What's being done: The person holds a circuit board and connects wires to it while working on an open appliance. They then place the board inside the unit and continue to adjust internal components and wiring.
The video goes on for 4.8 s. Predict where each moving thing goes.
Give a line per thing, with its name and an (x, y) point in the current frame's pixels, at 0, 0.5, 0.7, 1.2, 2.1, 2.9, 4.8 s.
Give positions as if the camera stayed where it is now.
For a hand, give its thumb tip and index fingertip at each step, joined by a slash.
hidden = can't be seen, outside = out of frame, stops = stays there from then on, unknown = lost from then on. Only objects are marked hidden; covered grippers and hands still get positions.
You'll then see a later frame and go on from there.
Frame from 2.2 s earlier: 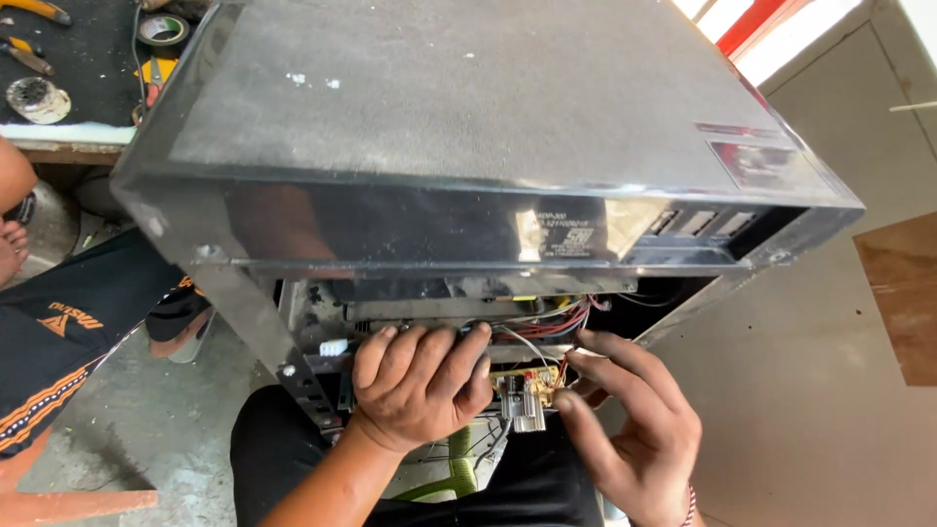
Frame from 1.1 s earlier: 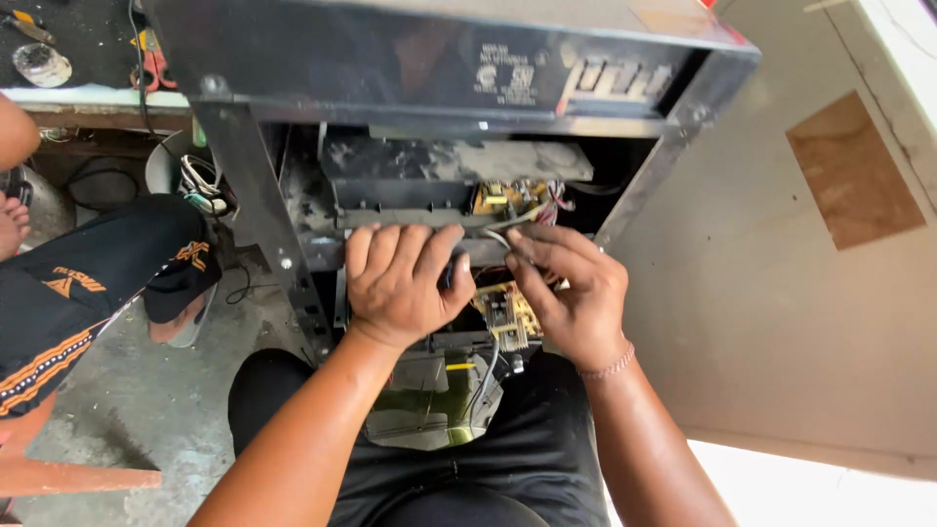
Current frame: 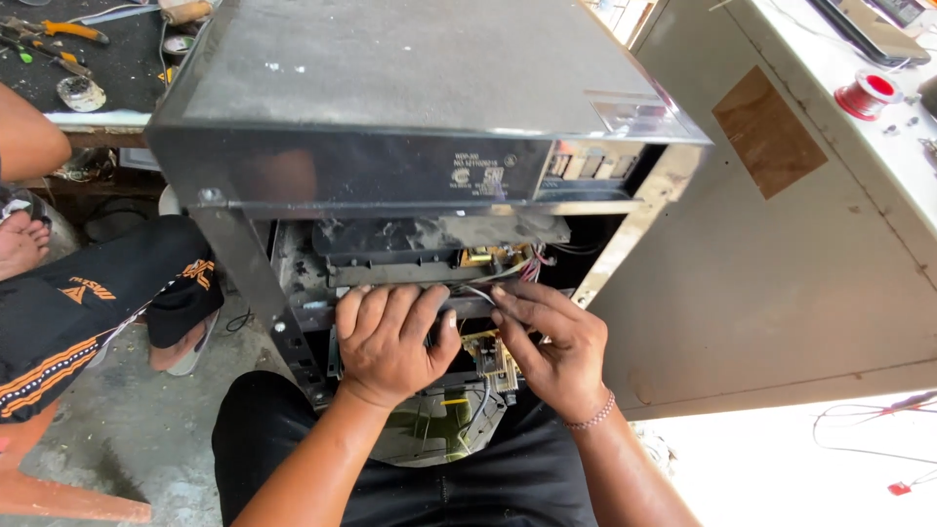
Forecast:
black open-front water dispenser: (432, 227) (435, 233) (433, 235) (441, 247) (439, 277) (444, 266) (431, 268)
left hand: (454, 317)/(442, 293) (451, 311)/(446, 289) (451, 309)/(446, 287) (452, 315)/(442, 285) (390, 251)/(361, 202) (393, 243)/(371, 202) (388, 238)/(355, 198)
right hand: (497, 309)/(494, 297) (496, 313)/(496, 292) (513, 321)/(516, 294) (578, 254)/(665, 189) (566, 239)/(671, 187) (476, 335)/(485, 297) unknown

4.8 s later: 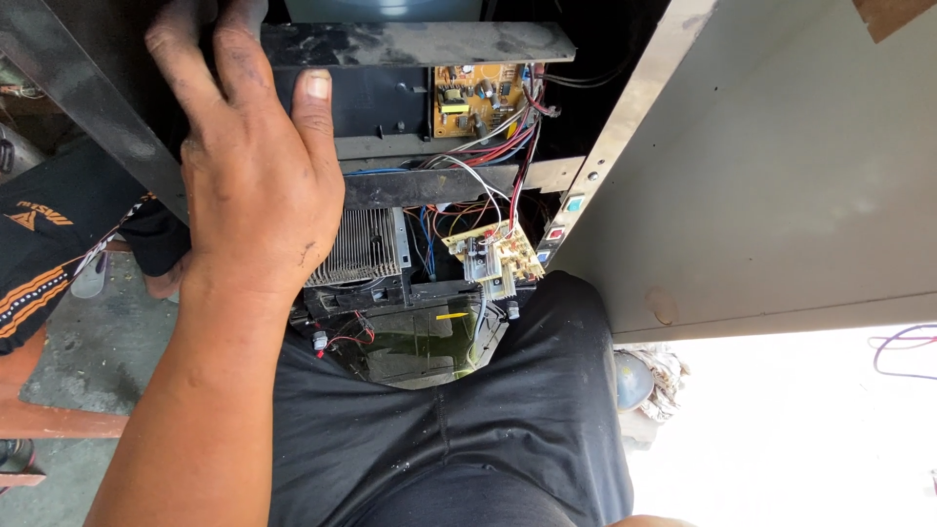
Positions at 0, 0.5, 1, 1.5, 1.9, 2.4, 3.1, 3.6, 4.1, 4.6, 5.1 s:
black open-front water dispenser: (388, 120) (395, 119) (390, 112) (375, 108) (375, 110) (376, 105) (376, 106) (387, 114) (397, 124) (400, 121) (409, 120)
left hand: (318, 70)/(258, 1) (321, 73)/(266, 6) (318, 80)/(260, 25) (322, 91)/(260, 42) (324, 97)/(266, 63) (320, 92)/(269, 59) (320, 88)/(270, 57) (320, 77)/(275, 36) (323, 77)/(274, 39) stops

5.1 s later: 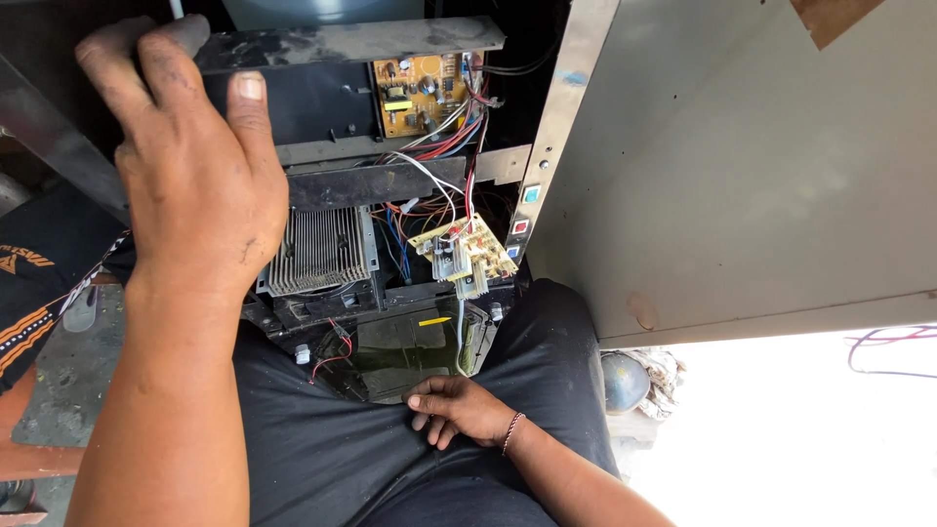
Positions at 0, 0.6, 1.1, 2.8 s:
black open-front water dispenser: (344, 114) (348, 110) (352, 99) (301, 77)
left hand: (249, 76)/(201, 46) (248, 73)/(197, 45) (246, 70)/(173, 27) (253, 104)/(192, 63)

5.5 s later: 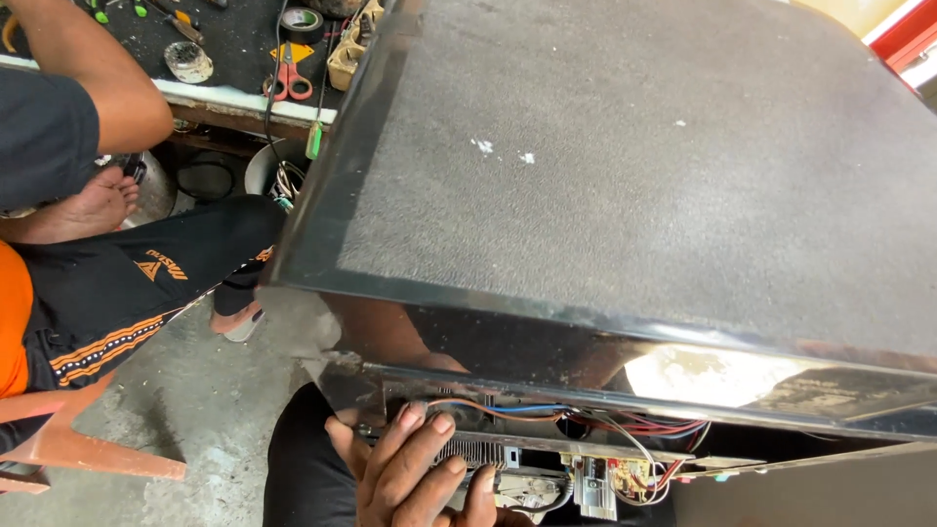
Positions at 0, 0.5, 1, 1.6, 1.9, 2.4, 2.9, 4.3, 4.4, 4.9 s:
black open-front water dispenser: (571, 293) (558, 285) (538, 309) (562, 328) (569, 355) (572, 367) (567, 352) (562, 342) stops
left hand: (494, 470)/(468, 466) (483, 452)/(469, 452) (467, 424)/(465, 428) (461, 395)/(471, 389) (475, 408)/(472, 389) (494, 431)/(472, 395) (487, 426)/(470, 391) stops

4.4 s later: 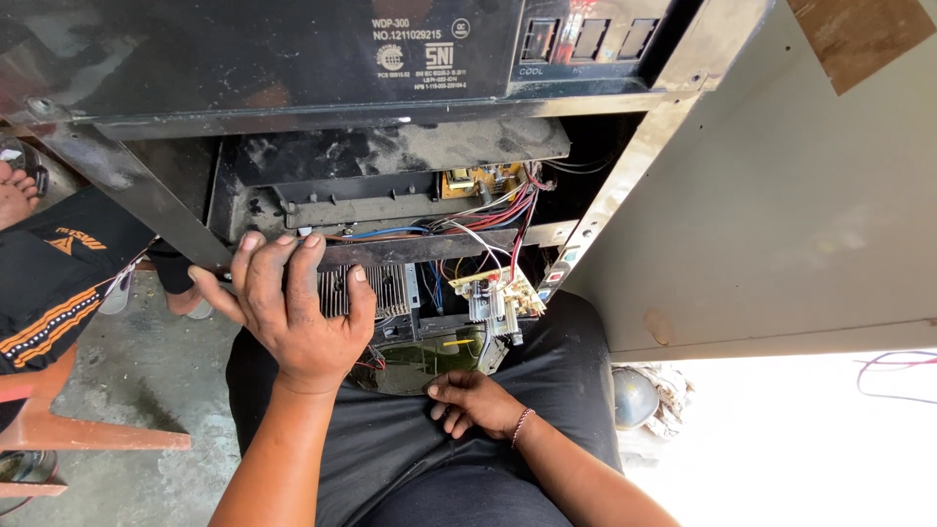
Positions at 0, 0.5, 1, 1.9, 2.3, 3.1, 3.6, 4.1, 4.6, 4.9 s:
black open-front water dispenser: (395, 183) (398, 182) (396, 182) (400, 181) (400, 184) (403, 197) (406, 213) (404, 213) (405, 206) (405, 201)
left hand: (351, 269)/(316, 246) (352, 269)/(317, 247) (351, 270)/(315, 246) (353, 271)/(314, 246) (358, 268)/(315, 241) (366, 279)/(315, 235) (368, 287)/(320, 241) (363, 290)/(318, 246) stops
right hand: (430, 391)/(430, 394) (429, 391)/(430, 395) (430, 391)/(430, 394) (430, 391)/(430, 394) (431, 393)/(430, 394) (432, 414)/(432, 416) (436, 425)/(437, 426) (435, 435)/(437, 435) stops

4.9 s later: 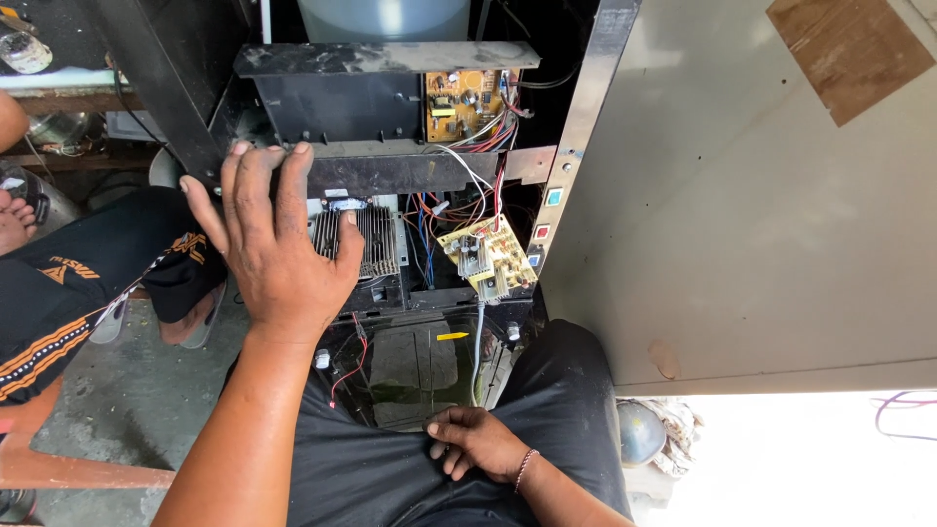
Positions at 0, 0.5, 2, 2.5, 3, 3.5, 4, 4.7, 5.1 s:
black open-front water dispenser: (389, 120) (392, 119) (405, 111) (406, 113) (408, 114) (408, 116) (401, 111) stops
left hand: (345, 212)/(304, 153) (345, 212)/(306, 155) (439, 93)/(424, 86) (447, 93)/(426, 87) (437, 88)/(433, 79) (439, 91)/(433, 78) (435, 88)/(428, 93) (431, 102)/(432, 74) (435, 107)/(448, 72)

